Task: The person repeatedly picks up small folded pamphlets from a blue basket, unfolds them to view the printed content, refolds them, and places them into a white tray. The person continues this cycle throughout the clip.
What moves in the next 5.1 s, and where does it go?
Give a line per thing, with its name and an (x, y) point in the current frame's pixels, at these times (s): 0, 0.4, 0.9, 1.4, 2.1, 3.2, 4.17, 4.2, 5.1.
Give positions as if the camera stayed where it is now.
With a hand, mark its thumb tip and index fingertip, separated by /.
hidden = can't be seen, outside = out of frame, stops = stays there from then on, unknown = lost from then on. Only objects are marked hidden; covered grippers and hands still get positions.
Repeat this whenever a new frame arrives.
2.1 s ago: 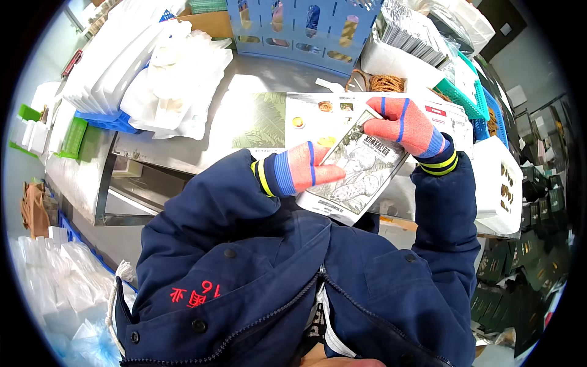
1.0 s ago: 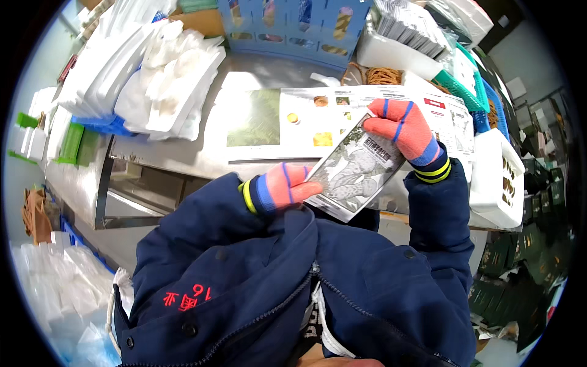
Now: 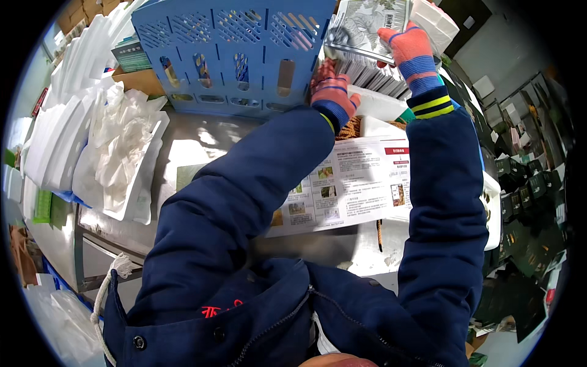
folded pamphlet with grey illustrated cover: (367, 26) (348, 35) (350, 46) (346, 54) (348, 54) (347, 62) hidden hidden hidden
left hand: (358, 97)/(346, 78) (352, 111)/(353, 88) (357, 121)/(359, 100) (358, 119)/(356, 96) (363, 122)/(359, 97) (364, 124)/(362, 99) (214, 179)/(214, 156) (194, 189)/(190, 165) (212, 228)/(186, 194)
right hand: (380, 27)/(387, 27) (360, 9)/outside (358, 31)/(362, 37) (355, 23)/(356, 15) (353, 16)/(355, 15) (354, 24)/(360, 24) (325, 76)/(332, 52) (320, 82)/(322, 59) (271, 163)/(265, 142)

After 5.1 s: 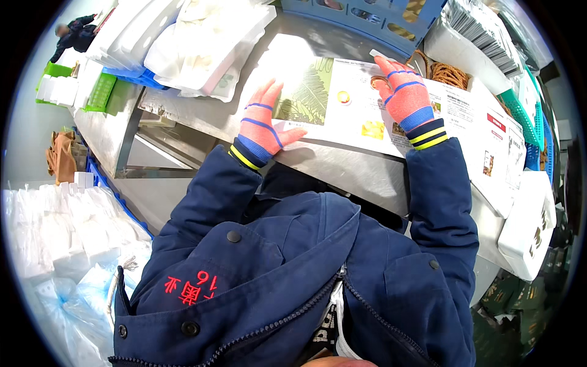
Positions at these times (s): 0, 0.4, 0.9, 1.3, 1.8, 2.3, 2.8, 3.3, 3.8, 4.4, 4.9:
fold-out pamphlet with green leaf panel: (408, 124) (404, 107) (427, 83) (415, 74) (411, 90) (396, 124) (385, 113) (394, 134) (380, 130) (371, 143) (385, 128)
left hand: (298, 127)/(282, 82) (293, 62)/(296, 49) (356, 4)/(366, 1) (401, 77)/(387, 10) (387, 75)/(391, 61) (383, 78)/(385, 87) (325, 85)/(329, 74) (365, 122)/(384, 79) (327, 83)/(336, 72) (348, 107)/(401, 120) (347, 120)/(365, 107)
right hand: (379, 80)/(378, 59) (420, 70)/(421, 55) (453, 28)/(449, 32) (449, 36)/(448, 32) (436, 34)/(439, 15) (403, 50)/(396, 45) (402, 86)/(390, 70) (402, 71)/(390, 73) (429, 97)/(419, 89) (405, 83)/(398, 73) (427, 96)/(426, 87)

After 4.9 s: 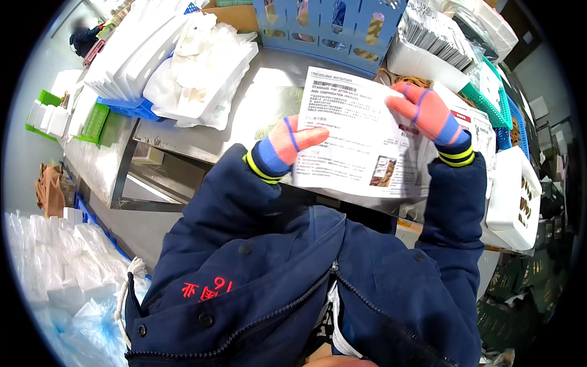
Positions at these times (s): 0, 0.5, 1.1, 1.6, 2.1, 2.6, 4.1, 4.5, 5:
fold-out pamphlet with green leaf panel: (360, 138) (386, 132) (364, 134) (339, 152) (350, 160) (366, 180) (499, 63) (483, 51) (480, 54)
left hand: (326, 132)/(340, 120) (376, 166)/(379, 111) (321, 105)/(329, 88) (347, 131)/(382, 134) (341, 143)/(345, 144) (367, 153)/(369, 156) (361, 105)/(367, 104) (362, 112)/(372, 112) (361, 112)/(372, 110)
right hand: (390, 103)/(389, 97) (387, 84)/(383, 91) (401, 96)/(397, 96) (358, 90)/(354, 72) (357, 96)/(357, 80) (366, 146)/(364, 139) (491, 65)/(489, 77) (471, 57)/(472, 70) (486, 45)/(489, 44)

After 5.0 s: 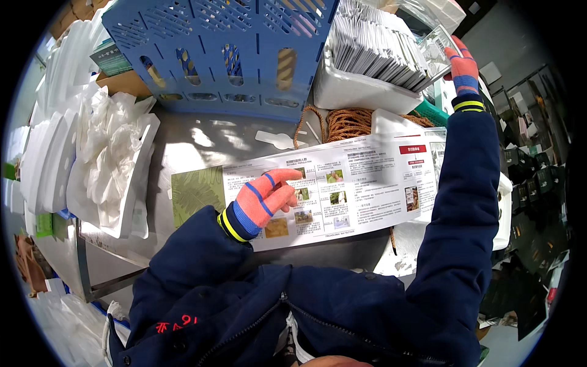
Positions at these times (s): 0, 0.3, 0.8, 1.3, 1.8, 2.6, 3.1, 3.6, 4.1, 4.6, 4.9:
fold-out pamphlet with green leaf panel: (437, 57) (433, 57) (438, 58) (434, 60) (430, 55) (437, 60) (431, 42) (432, 54) (430, 60) (428, 51) (423, 53)
left hand: (285, 187)/(299, 177) (285, 187)/(298, 177) (288, 190)/(301, 178) (289, 188)/(302, 177) (288, 193)/(301, 180) (289, 192)/(301, 180) (297, 198)/(304, 182) (291, 193)/(303, 181) (289, 194)/(302, 181) (306, 139)/(313, 104) (411, 81)/(427, 65)
right hand: (446, 46)/(449, 42) (438, 51)/(438, 47) (436, 63)/(431, 63) (418, 79)/(421, 75) (439, 42)/(435, 30) (446, 55)/(449, 49) (420, 55)/(418, 62) (440, 41)/(454, 30) (437, 56)/(436, 38) (421, 55)/(427, 51) (413, 62)/(410, 64)

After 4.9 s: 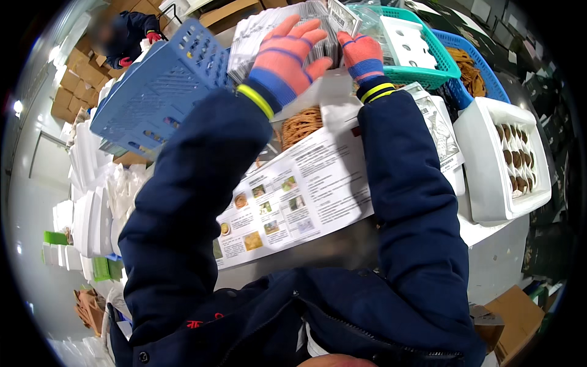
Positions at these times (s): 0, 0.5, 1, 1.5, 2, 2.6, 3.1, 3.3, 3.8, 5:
fold-out pamphlet with green leaf panel: (343, 20) (339, 33) (334, 36) (329, 39) (335, 46) hidden hidden hidden hidden hidden
fold-out pamphlet with green leaf panel: (293, 195) (293, 195) (293, 195) (293, 195) (293, 195) (293, 195) (293, 195) (293, 195) (293, 195) (276, 176)
left hand: (322, 59)/(326, 33) (314, 59)/(310, 47) (322, 62)/(314, 44) (319, 68)/(314, 45) (317, 67)/(319, 37) (224, 262)/(222, 245) outside outside (189, 197)/(179, 183) (152, 218)/(167, 195)
right hand: (335, 36)/(341, 38) (340, 39)/(348, 32) (339, 19)/(347, 22) (327, 19)/(335, 21) (336, 36)/(341, 33) (335, 37)/(349, 21) (254, 166)/(255, 149) (242, 185)/(239, 172) (239, 182)/(236, 172) (245, 148)/(249, 147)

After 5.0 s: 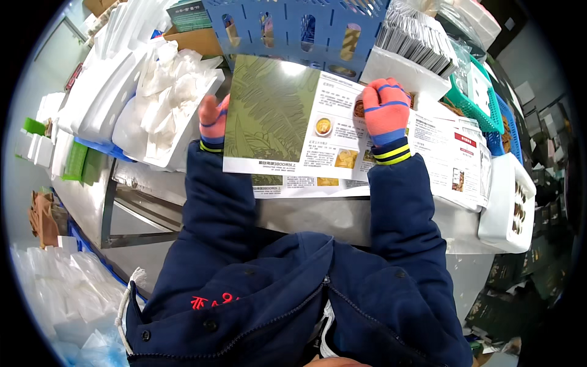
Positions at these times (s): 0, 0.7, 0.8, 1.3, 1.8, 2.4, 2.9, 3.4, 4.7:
fold-out pamphlet with green leaf panel: (367, 128) (362, 136) (363, 142) (378, 153) (359, 147) (348, 159) (349, 146) (338, 158) (345, 166)
left hand: (228, 100)/(266, 84) (301, 126)/(324, 115) (320, 142)/(327, 128) (339, 155)/(329, 140) (334, 144)/(321, 135) (325, 132)/(317, 133) (258, 126)/(254, 127) (264, 170)/(271, 135) (277, 149)/(282, 146)
right hand: (368, 89)/(369, 91) (344, 92)/(336, 82) (339, 91)/(331, 92) (344, 91)/(335, 95) (339, 92)/(335, 77) (334, 101)/(324, 95) (355, 94)/(342, 91) (272, 112)/(263, 95) (370, 130)/(371, 120)

